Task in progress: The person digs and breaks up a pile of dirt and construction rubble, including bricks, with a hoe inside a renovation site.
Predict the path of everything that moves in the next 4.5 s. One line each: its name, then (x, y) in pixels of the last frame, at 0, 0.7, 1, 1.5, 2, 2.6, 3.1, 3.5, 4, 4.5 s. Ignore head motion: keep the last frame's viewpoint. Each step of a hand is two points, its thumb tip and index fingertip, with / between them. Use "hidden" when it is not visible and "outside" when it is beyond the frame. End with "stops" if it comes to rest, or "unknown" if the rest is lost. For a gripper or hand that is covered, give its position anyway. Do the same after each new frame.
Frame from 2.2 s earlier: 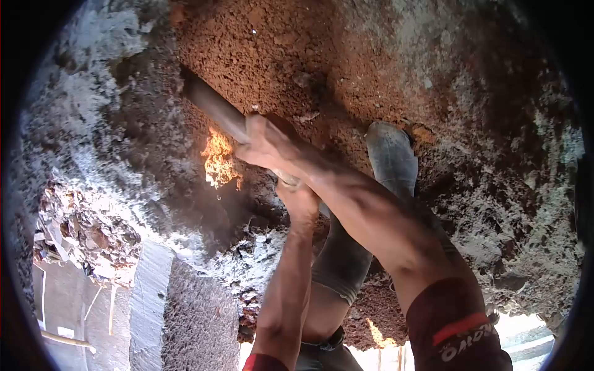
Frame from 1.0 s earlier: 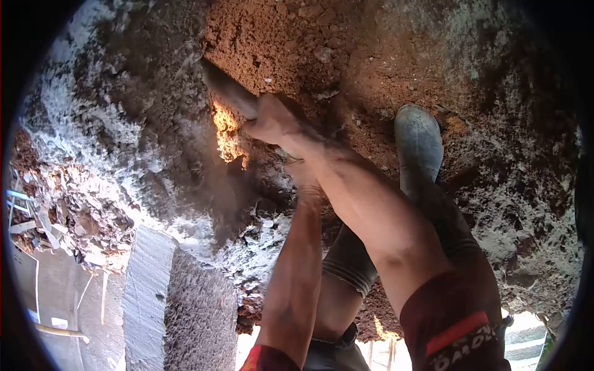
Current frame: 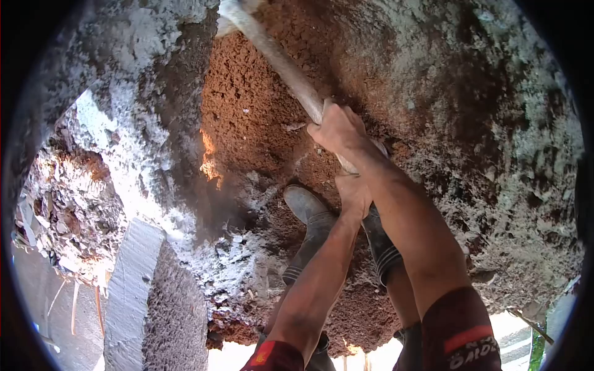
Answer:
hoe with wooden handle: (286, 70) (278, 187) (267, 215) hidden hidden outside hidden (294, 315) (289, 247) (296, 210)
left hand: (371, 162)/(367, 158) (323, 296)/(318, 307) (311, 341)/(296, 330) unknown
right hand: (315, 125)/(332, 108) (281, 242)/(297, 240) (261, 194)/(269, 196) outside unknown

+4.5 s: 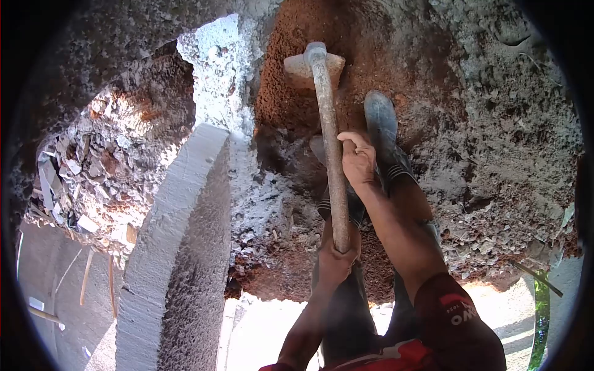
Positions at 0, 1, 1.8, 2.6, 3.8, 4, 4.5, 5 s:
hoe with wooden handle: (329, 125) (278, 91) (301, 128) (470, 318) (474, 370) (478, 368) (510, 369) (347, 155)
left hand: (354, 248)/(345, 236) (306, 129)/(302, 128) (347, 199)/(341, 197) unknown
right hand: (346, 140)/(340, 136) (266, 75)/(273, 67) (299, 141)/(302, 145) (487, 308)/(476, 308) outside outside (522, 361)/(512, 367) (318, 146)/(326, 142)

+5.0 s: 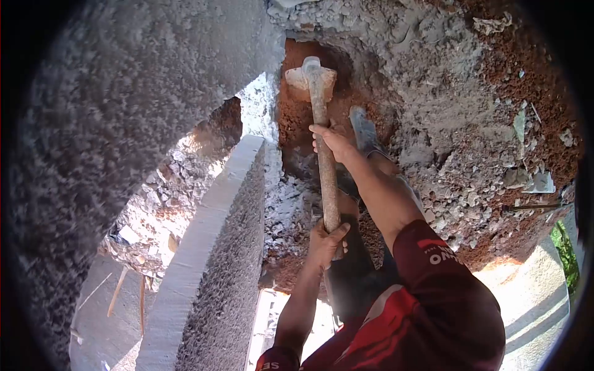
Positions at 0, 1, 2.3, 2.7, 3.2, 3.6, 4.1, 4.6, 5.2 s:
hoe with wooden handle: (321, 125) (294, 135) (438, 192) (497, 296) (499, 315) (513, 314) (509, 247) (327, 112) (308, 105)
left hand: (349, 226)/(344, 223) (346, 163)/(345, 161) (219, 283)/(162, 275) (205, 271)/(172, 264) (203, 280)/(169, 271) (202, 274)/(175, 265) (282, 268)/(231, 244) (363, 192)/(355, 192) (342, 137)/(339, 137)
right hand: (311, 128)/(315, 128) (308, 143)/(305, 134) (437, 186)/(431, 185) (498, 302)/(494, 293) (509, 315)/(508, 314) (521, 309)/(517, 313) (498, 279)/(497, 267) (324, 131)/(329, 130) (299, 104)/(305, 98)

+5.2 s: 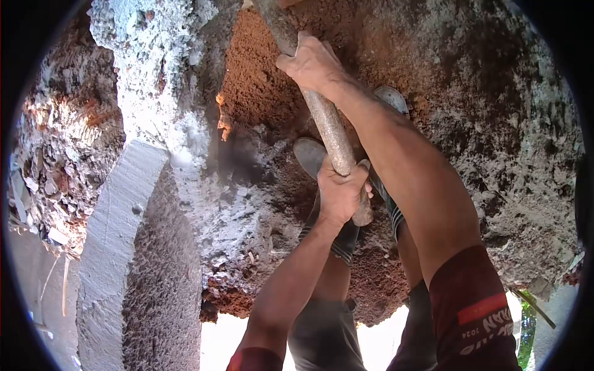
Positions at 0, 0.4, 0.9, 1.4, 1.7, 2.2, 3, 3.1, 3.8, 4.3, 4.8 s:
hoe with wooden handle: (302, 65) outside (344, 51) (296, 110) (287, 134) (312, 187) outside outside outside outside (469, 270)
left hand: (364, 161)/(356, 156) (407, 66)/(399, 56) (402, 154)/(395, 162) (327, 213)/(323, 215) (322, 236)/(317, 235) (332, 353)/(289, 297) unknown
right hand: (280, 59)/(298, 46) (336, 26)/outside (354, 102)/(369, 89) (290, 168)/(309, 158) (282, 185)/(304, 174) (289, 171)/(295, 173) outside outside outside outside (446, 311)/(457, 272)

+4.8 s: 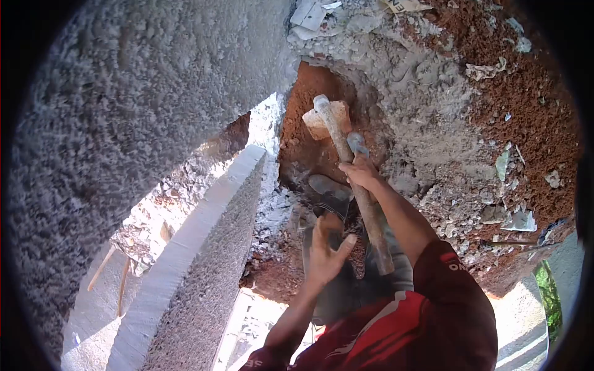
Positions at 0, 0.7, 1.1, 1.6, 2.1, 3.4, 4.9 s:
hoe with wooden handle: (345, 156) (303, 133) (305, 135) (307, 147) (312, 132) (339, 183) (472, 352)
left hand: (352, 239)/(319, 219) (311, 162)/(307, 160) (313, 184)/(310, 183) (314, 208)/(310, 205) (313, 178)/(310, 175) (282, 250)/(241, 217) unknown
right hand: (343, 168)/(349, 163) (298, 125)/(302, 124) (299, 147)/(312, 141) (301, 168)/(312, 160) (306, 136)/(319, 132) (337, 162)/(334, 166) (474, 348)/(472, 346)

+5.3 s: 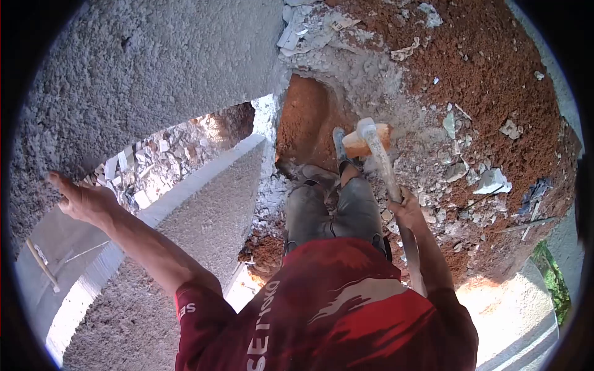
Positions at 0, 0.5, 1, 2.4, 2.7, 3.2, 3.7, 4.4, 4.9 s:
hoe with wooden handle: (389, 178) (312, 131) (294, 128) (283, 146) (289, 142) (305, 127) (302, 141) (304, 148) (404, 208)
left hand: (65, 171)/(65, 183) (338, 174)/(335, 178) (305, 150)/(303, 150) (300, 159)/(299, 159) (324, 165)/(323, 163) (321, 157)/(320, 158) (304, 179)/(303, 181) (282, 152)/(266, 150) (83, 153)/(84, 159)
right hand: (389, 203)/(393, 189) (309, 134)/(314, 132) (290, 131)/(291, 122) (279, 144)/(282, 135) (294, 153)/(296, 145) (303, 131)/(310, 124) (297, 154)/(306, 147) (299, 150)/(302, 154) (407, 233)/(405, 225)

